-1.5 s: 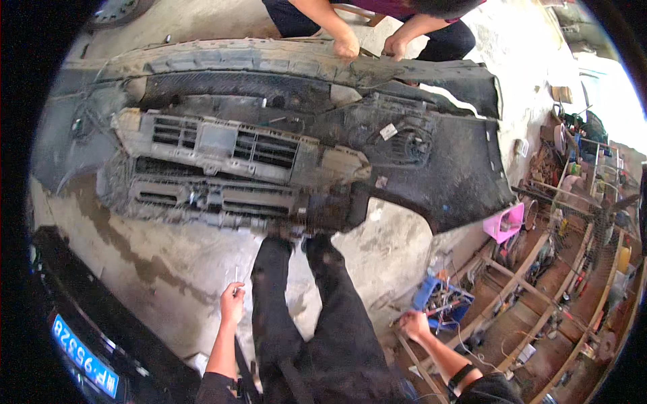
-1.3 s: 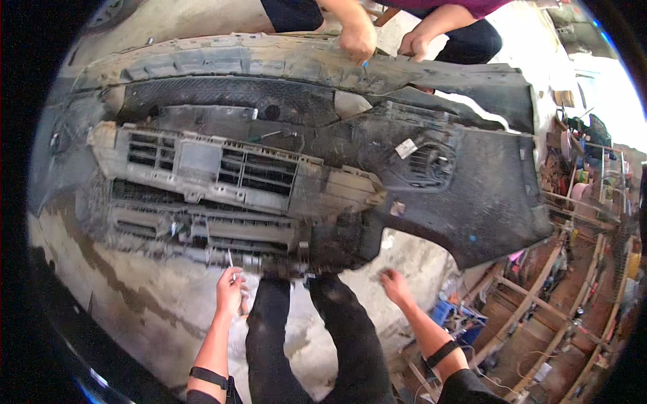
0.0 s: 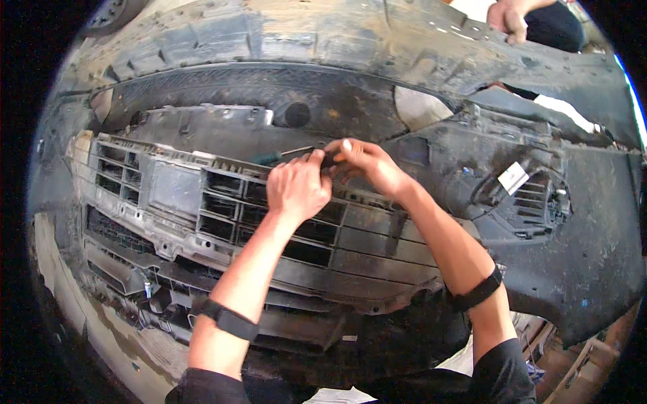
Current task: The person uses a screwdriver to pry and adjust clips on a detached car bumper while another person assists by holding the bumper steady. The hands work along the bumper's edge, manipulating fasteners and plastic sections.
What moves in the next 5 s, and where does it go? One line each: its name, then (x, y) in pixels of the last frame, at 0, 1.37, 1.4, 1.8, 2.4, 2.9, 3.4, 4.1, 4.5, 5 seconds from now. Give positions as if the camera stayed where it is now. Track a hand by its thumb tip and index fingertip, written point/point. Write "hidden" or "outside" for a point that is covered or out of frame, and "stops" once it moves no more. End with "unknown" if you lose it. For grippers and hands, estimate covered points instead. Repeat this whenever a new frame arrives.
orange and black screwdriver: (328, 161) (324, 142) (330, 144) (393, 179) (386, 185) (385, 184) (385, 185) (389, 185) stops
teal-handled screwdriver: (271, 158) (502, 130) (511, 128) (526, 124) (480, 54) (476, 55) (472, 46) (469, 51) stops
left hand: (320, 174)/(315, 165) (329, 154)/(315, 150) (333, 156)/(320, 152) (400, 194)/(376, 178) (390, 199)/(371, 193) (391, 198)/(372, 192) (391, 201)/(371, 192) (392, 198)/(374, 188) (395, 201)/(376, 187) (396, 202)/(377, 187)
right hand: (343, 142)/(326, 151) (463, 111)/(461, 106) (480, 109)/(473, 108) (498, 106)/(491, 102) (459, 53)/(460, 63) (453, 53)/(453, 65) (453, 45)/(481, 36) (470, 36)/(472, 51) stops

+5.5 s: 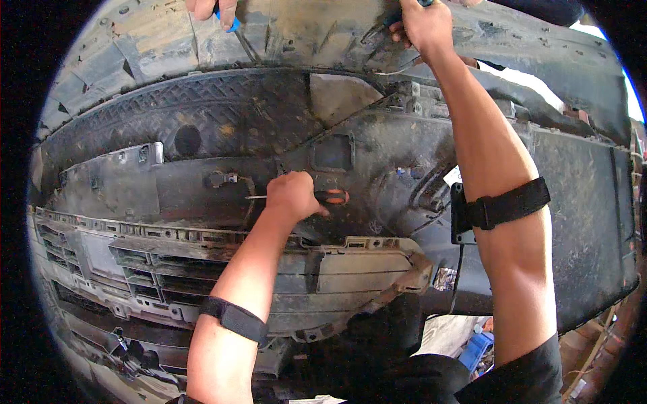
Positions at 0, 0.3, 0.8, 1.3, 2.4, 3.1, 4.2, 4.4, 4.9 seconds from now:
orange and black screwdriver: (316, 197) (323, 199) (325, 200) (325, 199) (329, 199) (321, 198) stops
teal-handled screwdriver: (398, 17) (394, 17) (419, 3) (398, 15) (420, 8) (408, 6) stops
left hand: (323, 216)/(303, 197) (328, 219)/(309, 198) (329, 215)/(311, 197) (328, 216)/(311, 197) (330, 213)/(312, 198) (326, 214)/(308, 210) stops

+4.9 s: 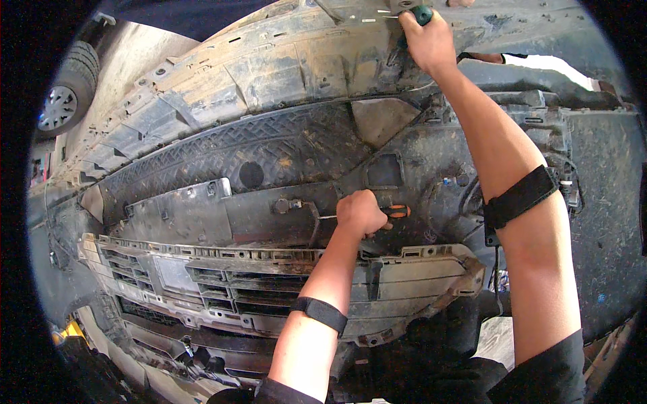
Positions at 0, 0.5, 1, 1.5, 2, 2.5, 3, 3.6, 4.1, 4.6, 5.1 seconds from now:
right hand: (408, 14)/(417, 18) (408, 12)/(417, 18) (408, 13)/(419, 17) (407, 13)/(418, 15) (402, 13)/(410, 7) (404, 13)/(415, 12) (401, 13)/(414, 9) (404, 11)/(410, 6) (403, 12)/(413, 13) stops

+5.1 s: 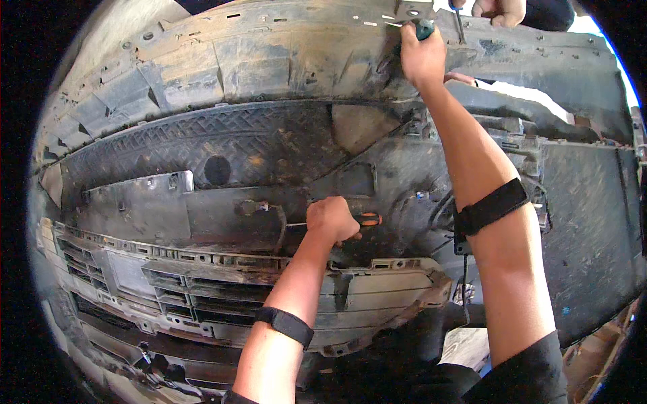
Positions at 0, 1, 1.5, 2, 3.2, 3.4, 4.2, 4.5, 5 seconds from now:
orange and black screwdriver: (353, 220) (360, 212) (347, 245) (340, 234) hidden hidden (185, 267) (187, 269) (182, 255)
teal-handled screwdriver: (421, 33) (412, 36) (413, 25) (405, 26) hidden hidden (403, 38) (400, 37) (399, 33)
left hand: (355, 236)/(340, 228) (351, 222)/(345, 212) (350, 228)/(339, 218) (339, 235)/(322, 238) (330, 226)/(315, 225) (221, 254)/(205, 250) (194, 267)/(177, 266) (194, 268)/(177, 266) (193, 253)/(174, 255)
right hand: (402, 24)/(413, 26) (400, 19)/(412, 35) (407, 7)/(423, 23) (396, 13)/(413, 24) unknown

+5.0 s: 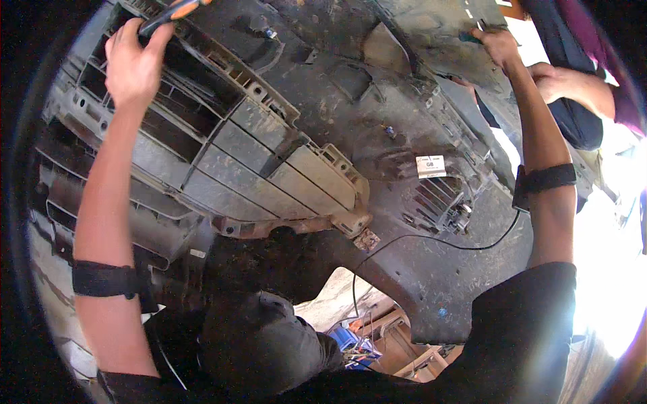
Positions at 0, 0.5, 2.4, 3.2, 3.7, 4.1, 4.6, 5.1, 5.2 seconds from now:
orange and black screwdriver: (154, 24) hidden hidden hidden hidden hidden (169, 12) (178, 21) (178, 23)
right hand: (471, 27)/(482, 32) (478, 30)/(482, 26) (482, 21)/(492, 29) (479, 21)/(484, 23) (472, 21)/(480, 19) (472, 23)/(485, 29) (471, 27)/(482, 32) (467, 35)/(477, 43) (467, 35)/(476, 44)

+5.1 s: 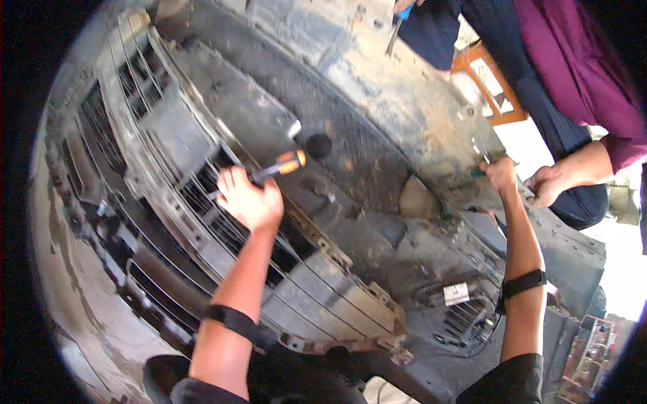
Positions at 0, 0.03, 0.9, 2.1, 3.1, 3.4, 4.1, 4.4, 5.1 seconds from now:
orange and black screwdriver: (261, 176) (261, 177) (262, 177) (258, 173) (252, 167) (252, 165) (261, 167) (260, 167) (255, 170)

